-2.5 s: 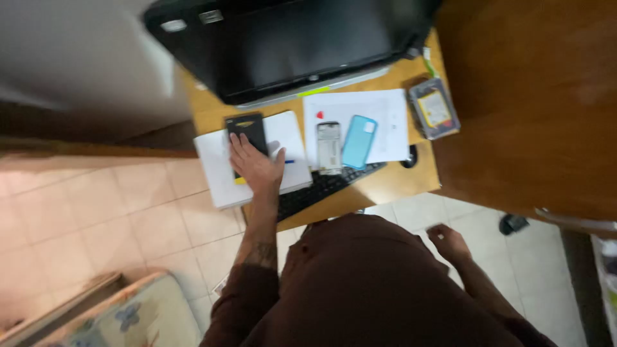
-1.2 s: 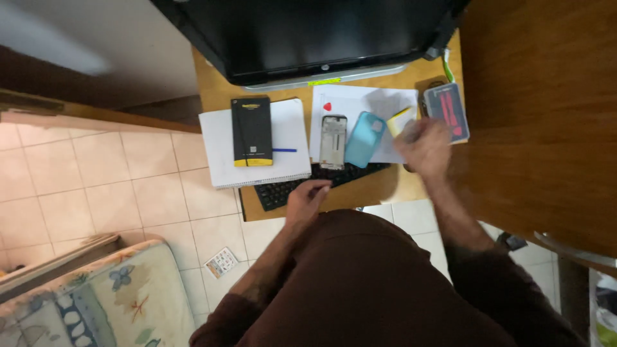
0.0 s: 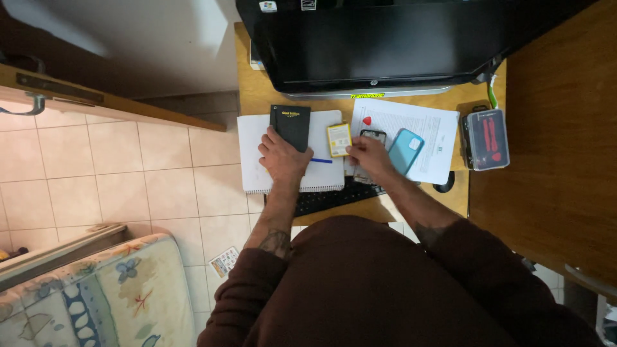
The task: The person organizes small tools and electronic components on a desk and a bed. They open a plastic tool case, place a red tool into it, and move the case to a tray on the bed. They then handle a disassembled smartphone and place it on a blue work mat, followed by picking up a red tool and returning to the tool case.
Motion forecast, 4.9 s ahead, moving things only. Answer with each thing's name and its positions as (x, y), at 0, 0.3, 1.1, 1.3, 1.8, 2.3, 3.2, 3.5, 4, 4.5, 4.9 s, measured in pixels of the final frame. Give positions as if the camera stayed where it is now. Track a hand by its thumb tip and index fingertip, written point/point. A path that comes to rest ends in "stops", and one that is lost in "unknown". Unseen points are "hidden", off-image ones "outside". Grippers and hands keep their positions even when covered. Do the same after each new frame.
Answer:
black and yellow flat box: (289, 137) (261, 143) (268, 152) (276, 150) (281, 148) (277, 152) stops
yellow-edged phone battery: (338, 140) (325, 137) stops
blue pen: (319, 161) (319, 161) (310, 145) stops
plastic tool case with clear lid: (486, 139) (486, 139) (486, 139) (486, 139) (486, 139) (479, 135) (398, 156) (372, 169) (360, 182) (344, 191) (344, 199)
left hand: (307, 152)/(269, 128) (280, 158)/(241, 137) (290, 163)/(249, 146) (298, 162)/(259, 145) (303, 167)/(266, 147) (333, 191)/(320, 175) (386, 178)/(378, 162) (366, 165)/(352, 148) (328, 174)/(370, 165) (307, 177)/(352, 173) (317, 183)/(345, 194)
right hand: (347, 148)/(349, 142) (336, 148)/(338, 140) (310, 165)/(317, 168) (312, 160)/(318, 160) (438, 166)/(442, 161) (463, 156)/(515, 135) (396, 184)/(430, 149) (393, 188)/(403, 160) (385, 189)/(390, 184) (377, 199)/(373, 195) (360, 228)/(339, 221)

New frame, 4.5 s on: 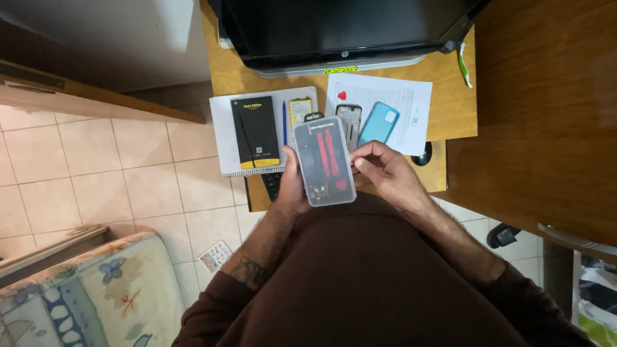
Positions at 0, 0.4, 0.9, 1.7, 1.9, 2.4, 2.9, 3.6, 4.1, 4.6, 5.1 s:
plastic tool case with clear lid: (324, 161) (323, 168) (319, 172) (273, 166) (276, 163) (283, 184) (299, 246) (277, 233) (266, 226) (277, 223) (309, 232)
left hand: (284, 145)/(330, 140) (295, 152)/(324, 162) (294, 160)/(331, 154) (247, 161)/(278, 141) (254, 152)/(285, 139) (260, 173)/(292, 161) (284, 233)/(311, 224) (256, 211)/(293, 210) (241, 204)/(281, 204) (257, 213)/(293, 208) (273, 219)/(320, 214)
right hand: (355, 161)/(350, 157) (337, 184)/(315, 178) (371, 172)/(367, 164) (408, 234)/(408, 231) (409, 260)/(410, 256) (405, 261)/(404, 261) (399, 286)/(400, 283) (359, 204)/(359, 206) (357, 199)/(355, 205) (351, 224)/(352, 222) (375, 244)/(377, 240)

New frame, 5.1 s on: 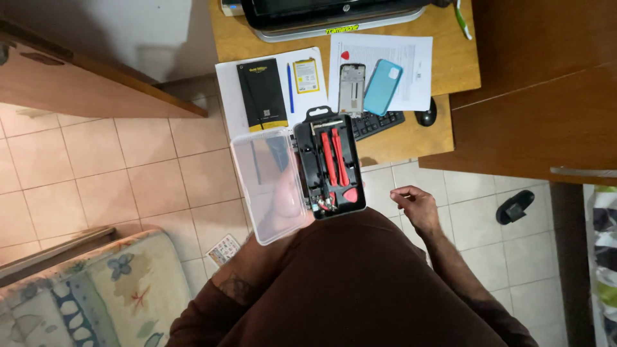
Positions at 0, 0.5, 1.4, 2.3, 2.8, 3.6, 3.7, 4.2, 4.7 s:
plastic tool case with clear lid: (329, 165) (354, 185) (366, 203) (364, 202) (363, 203) (360, 200) (360, 199) (363, 203) (331, 197)
left hand: (293, 150)/(338, 145) (321, 180)/(357, 170) (333, 179)/(363, 186) (334, 187)/(360, 186) (329, 185)/(368, 186) (333, 185)/(360, 194) (326, 185)/(353, 193) (347, 181)/(373, 169) (290, 192)/(332, 160)
right hand: (392, 196)/(393, 192) (404, 199)/(405, 193) (410, 201)/(414, 194) (421, 217)/(425, 213) (399, 244)/(398, 243) (355, 254)/(361, 256) (361, 251)/(371, 253) (405, 211)/(399, 200) (401, 212)/(400, 204)

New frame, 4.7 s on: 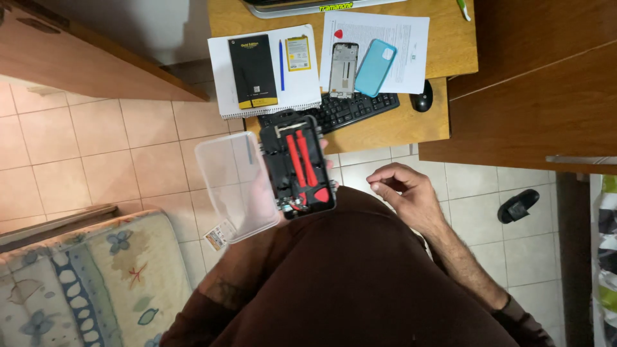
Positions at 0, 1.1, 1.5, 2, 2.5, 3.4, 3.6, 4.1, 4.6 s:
plastic tool case with clear lid: (299, 167) (254, 118) (239, 104) (233, 103) (240, 119) (304, 115) (303, 107) (305, 119) (295, 133)
red triangular pry pick: (338, 34) (338, 34) (338, 37) (334, 34) (330, 51) (315, 119) (322, 119) (329, 144) (320, 156)
left hand: (256, 158)/(304, 131) (231, 102)/(249, 102) (212, 92)/(236, 93) (205, 85)/(233, 77) (213, 111)/(245, 100) (265, 104)/(301, 100) (273, 88)/(307, 82) (284, 101)/(321, 93) (270, 114)/(310, 109)
right hand: (371, 187)/(370, 179) (344, 37)/(345, 32) (341, 41)/(346, 36) (338, 38)/(340, 32) (339, 18)/(334, 20) (323, 131)/(320, 136) (326, 130)/(327, 138) (334, 127)/(332, 119) (329, 134)/(320, 115)

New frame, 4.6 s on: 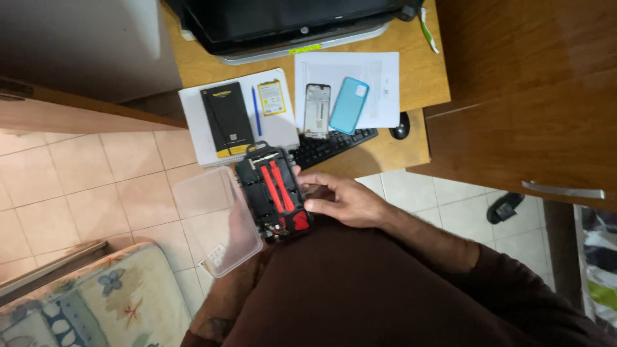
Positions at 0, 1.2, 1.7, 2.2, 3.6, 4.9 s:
plastic tool case with clear lid: (274, 195) (278, 186) (277, 182) (273, 183) (298, 168) (361, 129)
red triangular pry pick: (300, 219) (305, 210) (305, 207) (297, 210) hidden hidden
left hand: (247, 179)/(287, 168) (253, 167)/(294, 159) (245, 170)/(275, 155) (246, 158)/(277, 150) (260, 156)/(296, 150) (286, 158)/(289, 158)
right hand: (304, 206)/(295, 181) (308, 196)/(297, 173) (308, 184)/(308, 159) (306, 182)/(302, 170) (315, 154)/(310, 141) (374, 117)/(369, 118)

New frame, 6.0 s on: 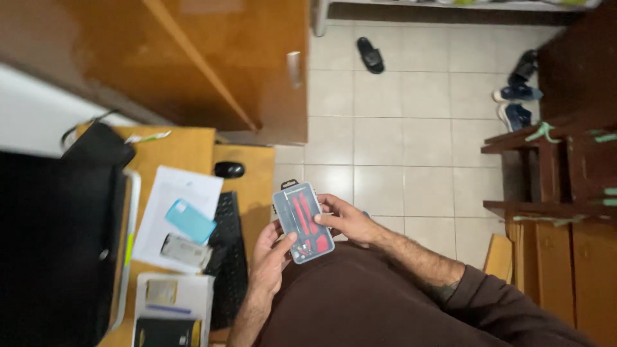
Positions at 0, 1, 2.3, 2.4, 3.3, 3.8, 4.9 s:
plastic tool case with clear lid: (303, 223) (492, 94) outside outside outside outside outside
left hand: (293, 232)/(287, 219) (485, 98)/(472, 88) outside outside outside outside outside
right hand: (314, 216)/(307, 207) (513, 92)/(504, 85) outside outside outside outside outside

